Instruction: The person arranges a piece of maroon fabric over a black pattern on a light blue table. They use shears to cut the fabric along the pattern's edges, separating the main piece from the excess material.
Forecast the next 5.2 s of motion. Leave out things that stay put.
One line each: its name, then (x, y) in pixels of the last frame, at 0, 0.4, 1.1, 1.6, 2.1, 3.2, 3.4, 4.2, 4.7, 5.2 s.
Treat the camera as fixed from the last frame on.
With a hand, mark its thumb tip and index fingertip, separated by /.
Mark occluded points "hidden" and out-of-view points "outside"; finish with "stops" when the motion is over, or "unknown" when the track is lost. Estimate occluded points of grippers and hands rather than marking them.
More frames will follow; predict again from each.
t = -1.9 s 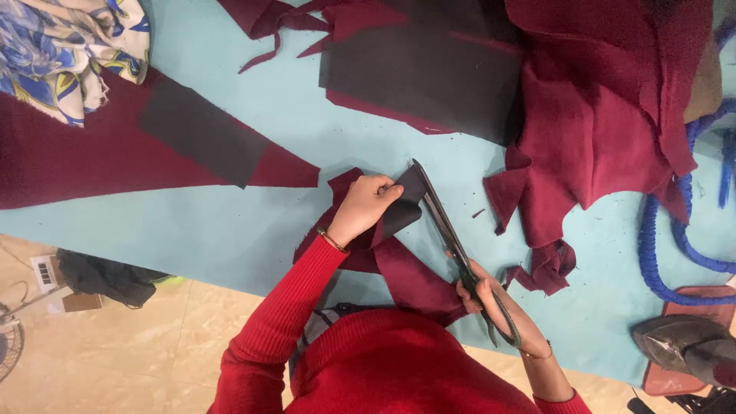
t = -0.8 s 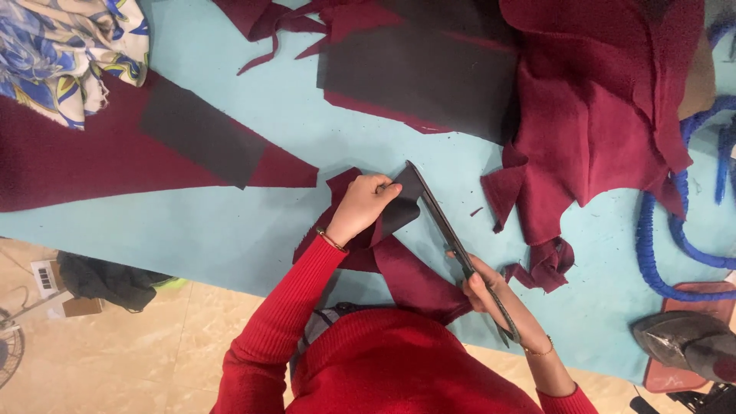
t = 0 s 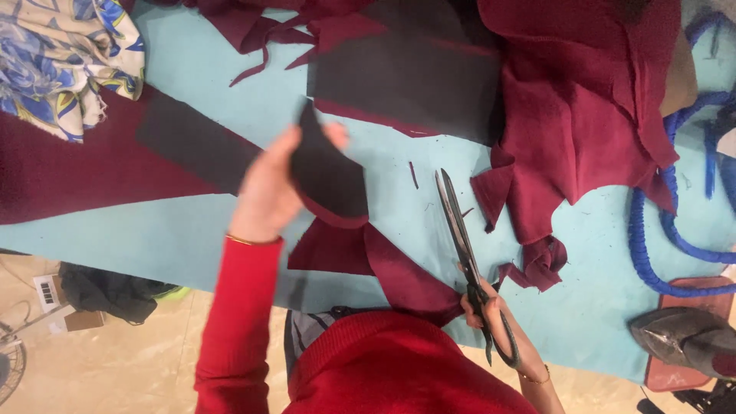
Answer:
large metal shears: (471, 270) (454, 272) (444, 287) (451, 281) (450, 279) (442, 264) (442, 263) (443, 264) (444, 260) (499, 258)
curved black-backed maroon piece: (325, 173) (274, 150) (262, 148) (296, 163) (297, 167) stops
left hand: (297, 130)/(339, 131) (272, 151)/(237, 128) (328, 180)/(341, 177) (377, 205)/(378, 195) (360, 197)/(373, 199) (368, 201)/(373, 200) (366, 200)/(373, 200) (364, 199)/(374, 200) (362, 198)/(372, 200) (383, 207)/(373, 193)
right hand: (488, 297)/(454, 264) (470, 298)/(434, 272) (456, 310)/(422, 283) (466, 308)/(437, 275) (462, 302)/(429, 283) (450, 288)/(428, 259) (449, 286)/(428, 262) (457, 282)/(425, 262) (448, 279)/(428, 263) (500, 283)/(482, 267)

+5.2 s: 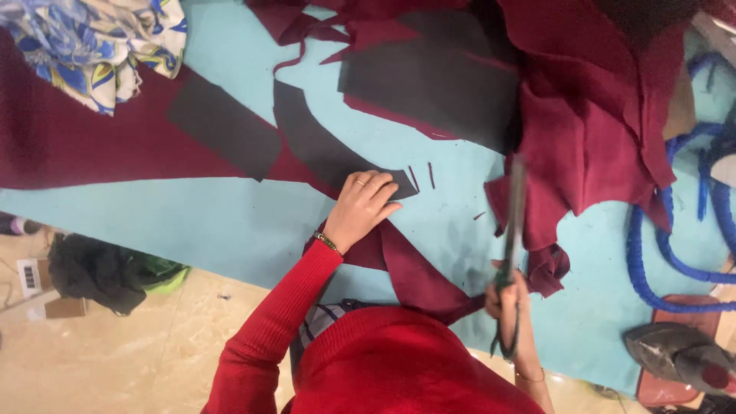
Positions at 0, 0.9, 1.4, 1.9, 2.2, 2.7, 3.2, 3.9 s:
large metal shears: (509, 259) (587, 278) stops
curved black-backed maroon piece: (322, 156) (481, 268) (502, 296) (277, 232) (94, 115) outside hidden hidden
maroon scrap with a thin tail: (400, 265) (400, 265) (400, 265) (400, 265) (400, 265) (369, 256) (380, 242) (399, 239)
left hand: (401, 202)/(393, 187) (495, 274)/(490, 273) (480, 303)/(477, 265) (248, 203)/(254, 213) (76, 139)/(68, 153) outside (286, 182)/(285, 139) (367, 218)/(357, 212)
right hand: (511, 281)/(492, 267) (548, 331)/(586, 286) (495, 284)/(510, 296) (348, 243)/(347, 222) (300, 224)/(300, 206) (358, 230)/(372, 210) (392, 268)/(430, 246) (396, 271)/(438, 235)

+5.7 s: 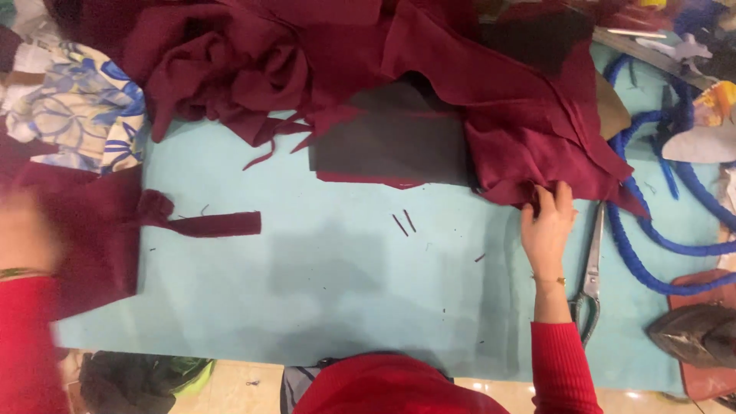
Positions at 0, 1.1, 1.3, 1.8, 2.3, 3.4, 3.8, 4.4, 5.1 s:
maroon scrap with a thin tail: (155, 210) (155, 210) (155, 210) (155, 210) (155, 210) (155, 210) (155, 210) (109, 237) (59, 210)
tapered maroon fabric with black rectangle: (86, 253) (47, 249) stops
maroon panel with two black patterns: (391, 138) (417, 138) (447, 112) (389, 175) (419, 180) (385, 155) (368, 174) (393, 183) (386, 195)
seamed maroon garment piece: (541, 144) (518, 113) stops
left hand: (69, 204)/(68, 197) (315, 131)/(316, 139) (310, 91)/(303, 105) (222, 189)/(236, 174) (352, 124)/(361, 128) (261, 74)/(306, 65) (229, 122)/(271, 113) (170, 214)/(163, 213) (268, 180)/(261, 198)
right hand: (529, 204)/(538, 187) (546, 177)/(541, 153) (614, 138)/(608, 115) (573, 228)/(565, 201) (290, 329)/(284, 293) (309, 301)/(306, 269) (555, 251)/(568, 233) (481, 229)/(522, 217) (575, 291)/(611, 273)

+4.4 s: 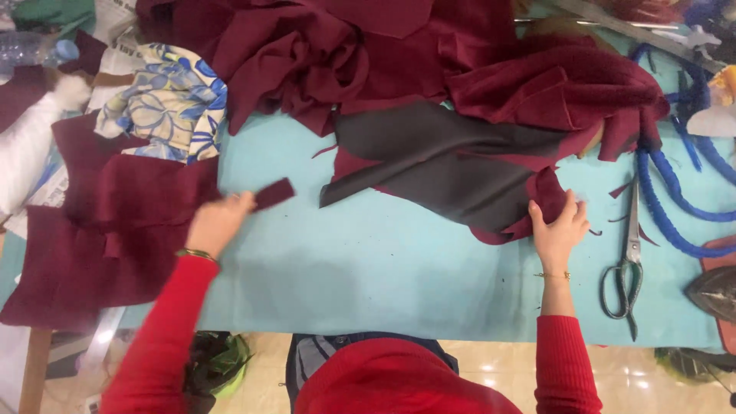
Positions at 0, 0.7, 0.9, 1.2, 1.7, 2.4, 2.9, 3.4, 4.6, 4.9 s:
maroon scrap with a thin tail: (190, 224) (139, 204) stops
maroon panel with two black patterns: (443, 167) (454, 171) (438, 159) (398, 197) (395, 218) (393, 217) (398, 221) (393, 200) stops
left hand: (242, 202)/(237, 201) (341, 164)/(334, 181) (309, 122)/(303, 145) (265, 194)/(258, 215) (268, 232)/(259, 230) (296, 207)/(283, 176) (297, 168)/(281, 169) (290, 146)/(275, 145) (284, 219)/(266, 191) (279, 222)/(262, 193)
right hand: (530, 204)/(570, 190) (633, 249)/(667, 228) (648, 235)/(678, 211) (558, 279)/(564, 259) (572, 295)/(586, 293) (546, 276)/(553, 259) (519, 185)/(549, 176) (515, 152)/(526, 158) unknown

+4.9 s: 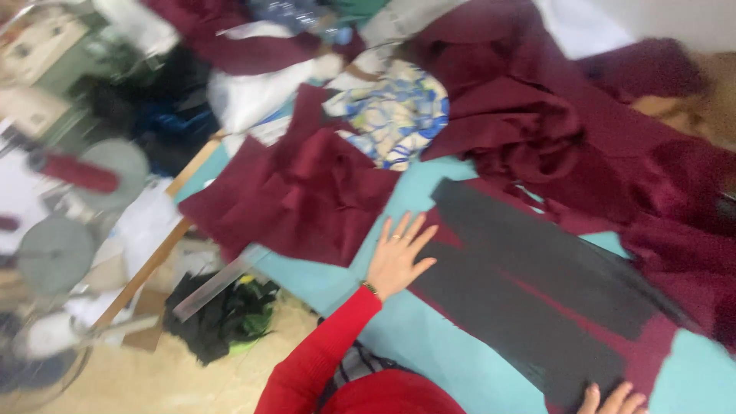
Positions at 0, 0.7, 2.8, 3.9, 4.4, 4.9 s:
maroon piece with black backing and white thread: (695, 189) (695, 189) outside (528, 299) (518, 332) (486, 326)
left hand: (435, 258)/(436, 227) (448, 244)/(453, 230) (472, 264)/(482, 237) (506, 241)/(493, 209) (430, 269)/(419, 259) (477, 304)/(481, 286)

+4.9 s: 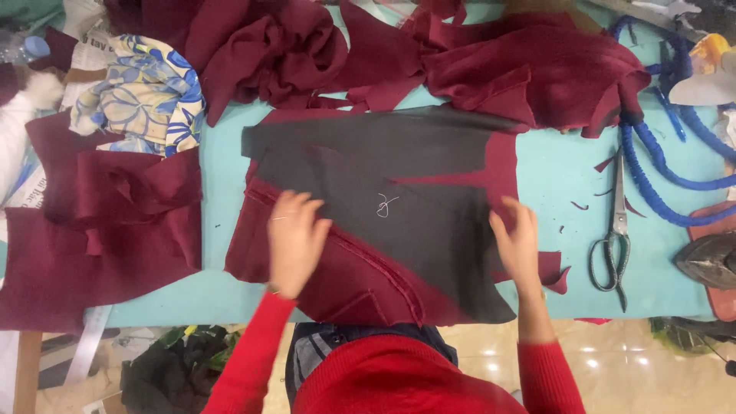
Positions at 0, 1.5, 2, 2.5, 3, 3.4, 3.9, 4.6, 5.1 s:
maroon panel with two black patterns: (425, 149) (425, 149) (425, 149) (413, 95) (412, 131) (406, 156) stops
seamed maroon garment piece: (535, 75) (555, 79) (607, 1) outside stops
large crumpled maroon cloth: (265, 52) (192, 33) (175, 27) (199, 14) (193, 17) (204, 36) stops
left hand: (328, 221)/(320, 204) (234, 10)/(233, 3) outside (265, 88)/(271, 55) (246, 70)/(240, 57) (294, 111)/(283, 85) (333, 172)/(326, 139) (290, 181)/(281, 180) (294, 157)/(287, 156)
right hand: (492, 216)/(504, 200) (574, 86)/(575, 109) outside (486, 116)/(490, 101) (468, 90)/(473, 71) (486, 111)/(489, 83) (433, 204)/(440, 169) (472, 240)/(479, 235) (467, 225)/(466, 202)

